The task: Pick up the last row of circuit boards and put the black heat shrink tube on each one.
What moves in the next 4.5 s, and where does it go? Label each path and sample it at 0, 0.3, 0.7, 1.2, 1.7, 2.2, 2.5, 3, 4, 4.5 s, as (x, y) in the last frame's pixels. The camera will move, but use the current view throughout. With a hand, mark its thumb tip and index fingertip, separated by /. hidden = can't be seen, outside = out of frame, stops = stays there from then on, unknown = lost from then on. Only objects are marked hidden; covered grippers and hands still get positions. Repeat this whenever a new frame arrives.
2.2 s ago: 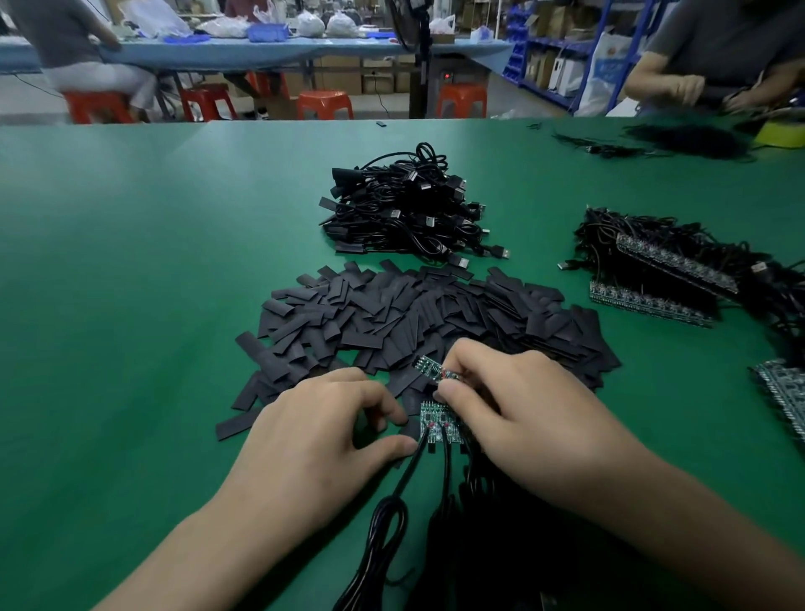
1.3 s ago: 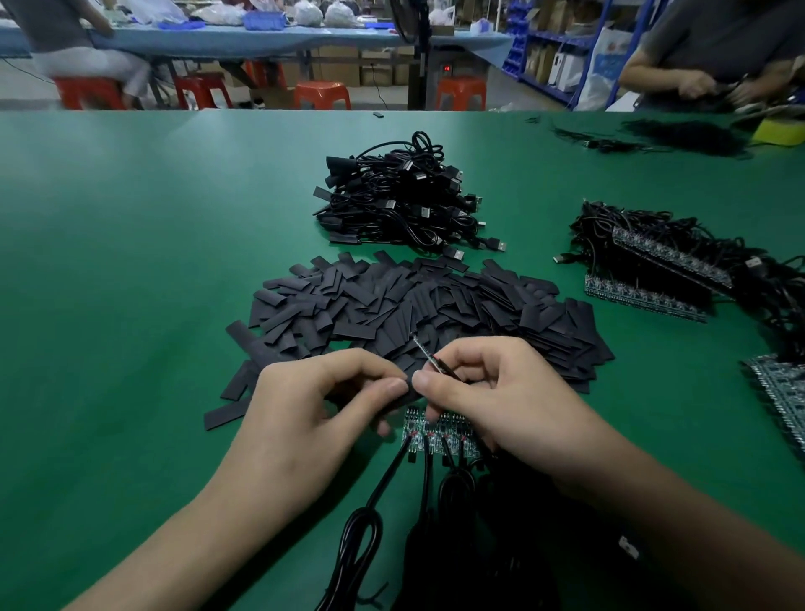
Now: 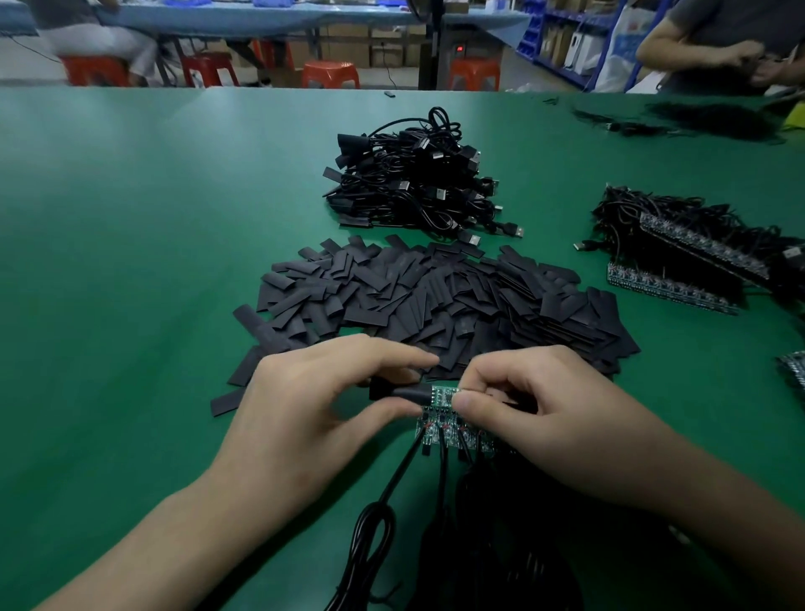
small circuit board with black cable: (441, 397) (442, 400) (443, 395) (429, 373) (427, 358) (415, 349) (419, 352) (424, 348) (412, 360) (398, 340)
black heat shrink tube: (400, 391) (408, 395) (413, 393) (399, 373) (406, 355) (407, 337) (411, 342) (417, 341) (411, 351) (385, 328)
left hand: (426, 404)/(431, 355) (434, 411)/(434, 356) (439, 410)/(433, 351) (427, 395)/(419, 335) (416, 367)/(409, 317) (434, 375)/(402, 291) (408, 336)/(399, 305) (420, 370)/(400, 284) (406, 380)/(407, 319) (402, 343)/(360, 281)
right hand: (449, 396)/(466, 425) (447, 399)/(463, 432) (440, 398)/(442, 389) (452, 378)/(446, 376) (451, 374)/(448, 383) (436, 384)/(433, 383) (439, 384)/(433, 385) (446, 378)/(448, 367) (431, 391)/(425, 373) (444, 391)/(446, 382)

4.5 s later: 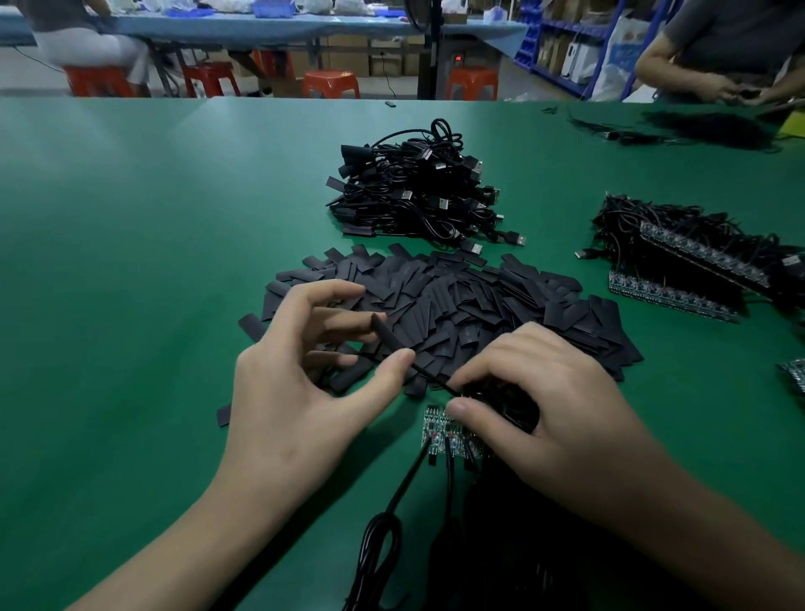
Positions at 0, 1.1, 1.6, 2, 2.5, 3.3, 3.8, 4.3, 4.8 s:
row of circuit boards with black cables: (455, 435) (456, 418) (435, 400) (451, 412) (449, 417) (448, 425) (444, 437) stops
small circuit board with black cable: (402, 350) (379, 140) hidden hidden hidden hidden hidden hidden hidden
black heat shrink tube: (390, 338) (369, 141) hidden hidden hidden hidden hidden hidden hidden
small circuit board with black cable: hidden hidden hidden (413, 390) (413, 392) (416, 398) (395, 350) (594, 121) (466, 315)
left hand: (408, 354)/(365, 291) (447, 421)/(436, 392) (420, 397)/(417, 357) (411, 401)/(416, 362) (416, 399)/(427, 350) (419, 410)/(430, 368) (392, 360)/(400, 315) (383, 338)/(395, 307) (403, 331)/(416, 305)
right hand: (449, 400)/(451, 391) (391, 127)/(407, 129) (442, 368)/(439, 378) (419, 389)/(428, 401) (422, 400)/(424, 407) (425, 408)/(430, 414) (386, 413)/(391, 389) (600, 187)/(583, 243) (459, 332)/(459, 355)

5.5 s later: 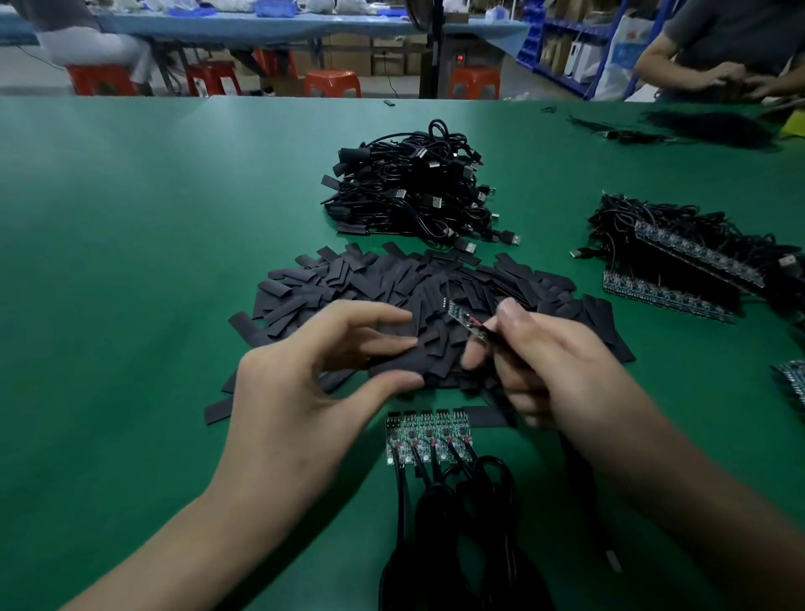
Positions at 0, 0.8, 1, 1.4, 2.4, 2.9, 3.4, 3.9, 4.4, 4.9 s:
small circuit board with black cable: (467, 321) (450, 372) (446, 378) (445, 389) (433, 369) (422, 352) (418, 351) (422, 349) (418, 359) (418, 359)
black heat shrink tube: (398, 364) (399, 375) (397, 378) (411, 390) (402, 369) (409, 347) (412, 342) (416, 339) (414, 351) (415, 351)
left hand: (423, 385)/(407, 321) (416, 395)/(412, 338) (418, 400)/(415, 342) (442, 409)/(447, 358) (425, 382)/(418, 323) (410, 360)/(391, 310) (428, 375)/(391, 291) (431, 370)/(394, 285) (417, 385)/(403, 312) (444, 384)/(402, 301)
right hand: (500, 302)/(464, 365) (470, 351)/(480, 409) (464, 361)/(480, 411) (456, 369)/(463, 422) (452, 375)/(453, 363) (453, 367)/(452, 365) (444, 381)/(439, 366) (449, 379)/(447, 355) (438, 389)/(435, 366) (441, 391)/(435, 369)

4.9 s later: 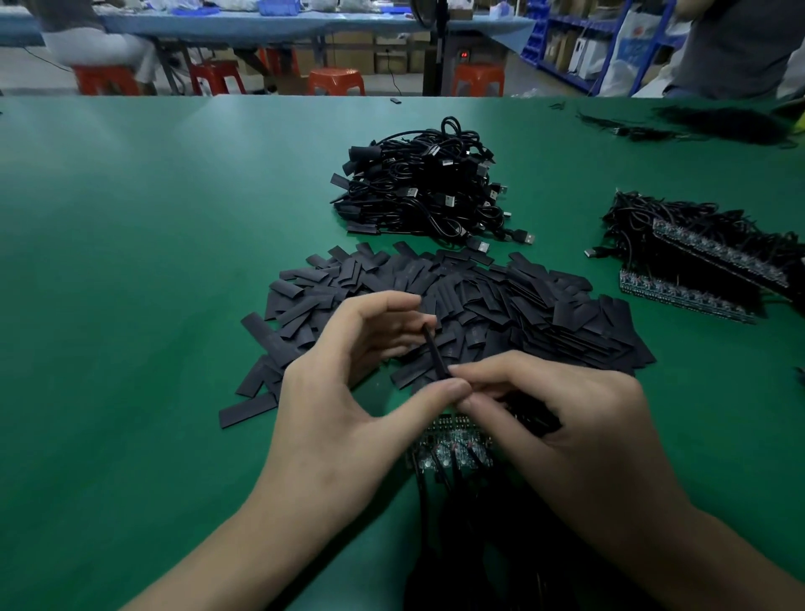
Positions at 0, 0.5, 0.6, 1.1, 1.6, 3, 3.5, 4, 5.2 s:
row of circuit boards with black cables: (453, 445) (453, 445) (453, 445) (466, 431) (438, 393) (457, 401) (458, 402) (443, 441) (443, 441)
small circuit board with black cable: (439, 360) (436, 272) (448, 194) (382, 137) hidden hidden hidden hidden hidden
black heat shrink tube: (435, 353) (426, 271) (439, 193) (372, 136) hidden hidden hidden hidden hidden
small circuit board with black cable: hidden hidden hidden hidden hidden (423, 392) (428, 387) (427, 351) (471, 337)
left hand: (467, 387)/(422, 301) (438, 363)/(391, 285) (461, 395)/(432, 350) (448, 410)/(455, 404) (418, 380)/(432, 366) (436, 396)/(433, 342) (437, 396)/(448, 350) (431, 359)/(426, 319) (448, 393)/(441, 345)
right hand: (462, 393)/(455, 370) (499, 311)/(495, 306) (501, 225)/(498, 218) (385, 133)/(392, 126) (433, 342)/(443, 352) (435, 385)/(430, 391) (442, 402)/(426, 393) (409, 395)/(395, 400) (472, 340)/(452, 383)

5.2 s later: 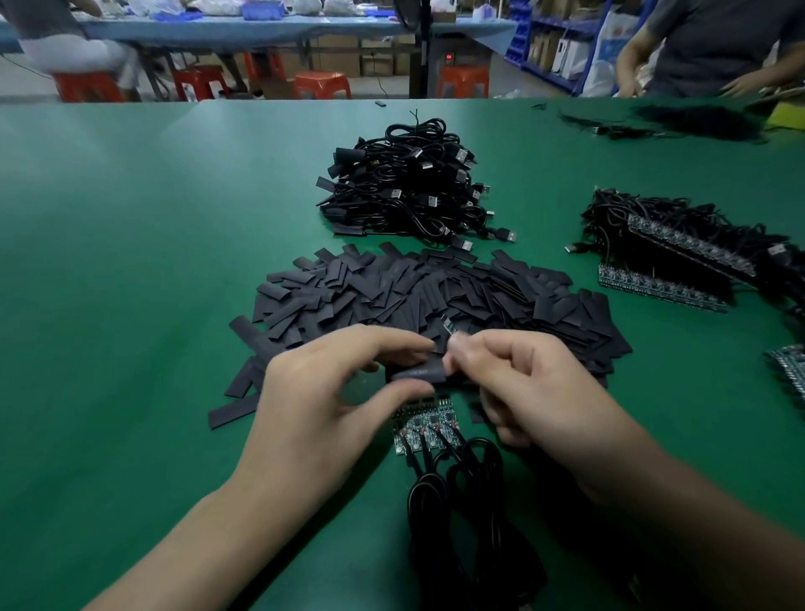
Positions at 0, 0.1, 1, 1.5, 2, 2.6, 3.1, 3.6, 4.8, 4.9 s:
small circuit board with black cable: (453, 331) (465, 329) (445, 397) (444, 400) (437, 382) (431, 369) (421, 346) (417, 339) (419, 350) (418, 350)
black heat shrink tube: (419, 372) (405, 361) (416, 385) (423, 398) (412, 381) (406, 368) (410, 339) (410, 330) (413, 344) (413, 343)
left hand: (432, 387)/(424, 340) (415, 378)/(407, 321) unknown
right hand: (453, 334)/(436, 377) (474, 321)/(454, 372) (451, 390)/(471, 435) (445, 389)/(443, 428) (451, 383)/(450, 385) (448, 383)/(448, 387) (445, 369)/(450, 373) (446, 371)/(441, 364) (443, 375)/(444, 378) (438, 375)/(435, 376)

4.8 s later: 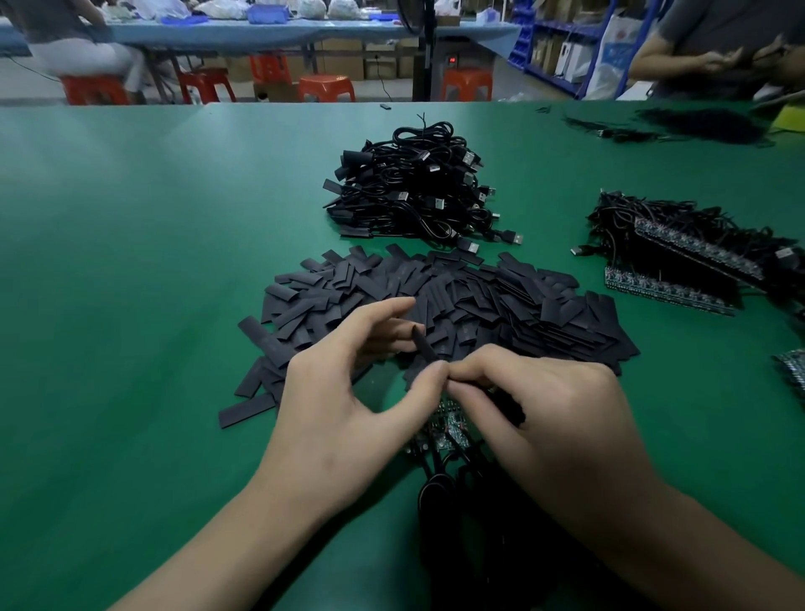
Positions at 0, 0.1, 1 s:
small circuit board with black cable: (429, 352) (428, 351) (380, 76)
black heat shrink tube: (424, 345) (423, 345) (374, 81)
right hand: (454, 377)/(454, 380) (448, 377)/(445, 378) (416, 56)/(416, 53)

